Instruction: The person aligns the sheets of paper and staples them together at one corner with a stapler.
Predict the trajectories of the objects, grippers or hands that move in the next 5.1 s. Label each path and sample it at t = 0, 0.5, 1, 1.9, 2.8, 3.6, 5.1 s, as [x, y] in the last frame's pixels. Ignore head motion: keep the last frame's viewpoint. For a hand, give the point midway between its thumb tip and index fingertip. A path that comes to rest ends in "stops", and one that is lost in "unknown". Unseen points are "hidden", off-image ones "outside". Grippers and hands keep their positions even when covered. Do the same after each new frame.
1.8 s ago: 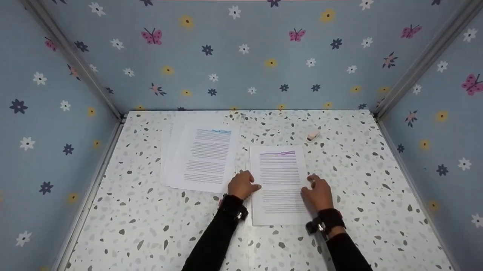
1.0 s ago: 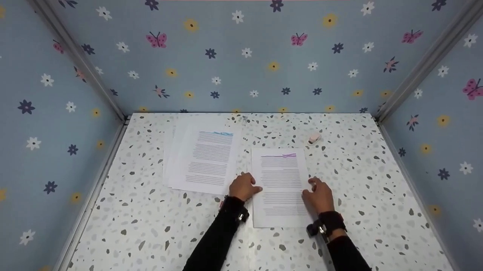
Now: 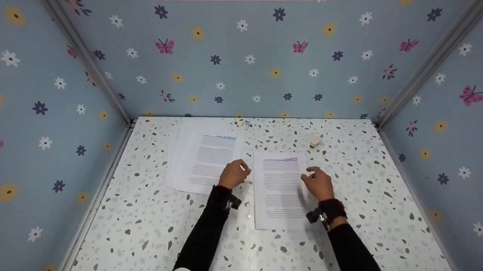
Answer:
printed sheet with blue highlight: [214, 163] [214, 163] [214, 163] [214, 163] [215, 163] [215, 162] [223, 148]
left hand: [244, 167] [213, 151] [182, 149] [178, 156] [184, 158] [183, 158] [191, 149]
right hand: [299, 169] [271, 153] [241, 147] [233, 161] [234, 163] [235, 163] [247, 154]

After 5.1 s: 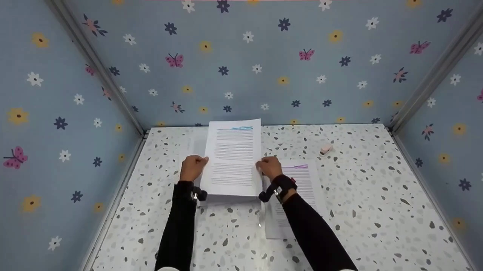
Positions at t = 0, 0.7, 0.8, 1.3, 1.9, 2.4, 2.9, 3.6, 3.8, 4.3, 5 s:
printed sheet with blue highlight: [232, 157] [258, 150] [262, 148] [282, 157] [297, 173] [298, 184] [297, 190] [296, 193] stops
left hand: [201, 158] [226, 151] [230, 150] [249, 156] [263, 174] [265, 184] [263, 190] [263, 194] stops
right hand: [256, 162] [281, 155] [286, 154] [306, 162] [318, 178] [323, 190] [321, 194] stops

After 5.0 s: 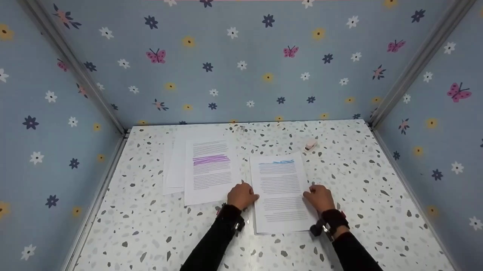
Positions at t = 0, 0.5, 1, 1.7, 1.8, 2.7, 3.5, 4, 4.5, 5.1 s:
left hand: [249, 194] [250, 194] [249, 194] [250, 194] [249, 194] [250, 193] [248, 190] [241, 186] [245, 188] [245, 188]
right hand: [305, 191] [304, 192] [303, 189] [304, 188] [303, 189] [302, 189] [302, 188] [307, 181] [306, 186] [305, 186]

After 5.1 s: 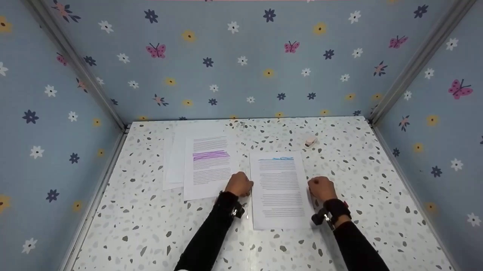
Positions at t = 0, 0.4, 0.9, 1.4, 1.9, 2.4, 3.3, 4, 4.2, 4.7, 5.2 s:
left hand: [244, 184] [235, 178] [213, 166] [187, 158] [169, 153] [176, 160] [177, 165] [178, 165] stops
right hand: [304, 182] [308, 177] [316, 172] [306, 154] [283, 140] [247, 143] [236, 156] [234, 157] [232, 159] stops

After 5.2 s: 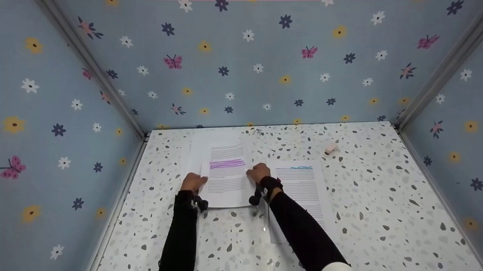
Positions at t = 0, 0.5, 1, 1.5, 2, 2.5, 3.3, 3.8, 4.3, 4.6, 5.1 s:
printed sheet with wide purple highlight: [227, 174] [228, 172] [233, 163] [245, 159] [252, 156] [264, 158] [283, 165] [291, 171] [295, 178] [298, 182] [299, 187]
left hand: [198, 175] [197, 174] [200, 169] [216, 162] [223, 161] [235, 160] [252, 166] [260, 172] [265, 180] [267, 185] [269, 190]
right hand: [246, 167] [245, 168] [252, 162] [265, 160] [276, 157] [287, 160] [307, 167] [314, 173] [315, 179] [320, 184] [318, 189]

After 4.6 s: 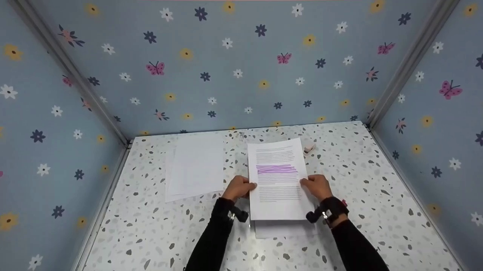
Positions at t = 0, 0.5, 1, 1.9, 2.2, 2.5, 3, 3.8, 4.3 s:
printed sheet with wide purple highlight: [279, 179] [280, 184] [282, 187] [281, 190] [282, 191] [282, 192] [282, 194] stops
left hand: [251, 183] [252, 188] [252, 193] [250, 195] stops
right hand: [300, 180] [299, 185] [300, 188] [304, 190] stops

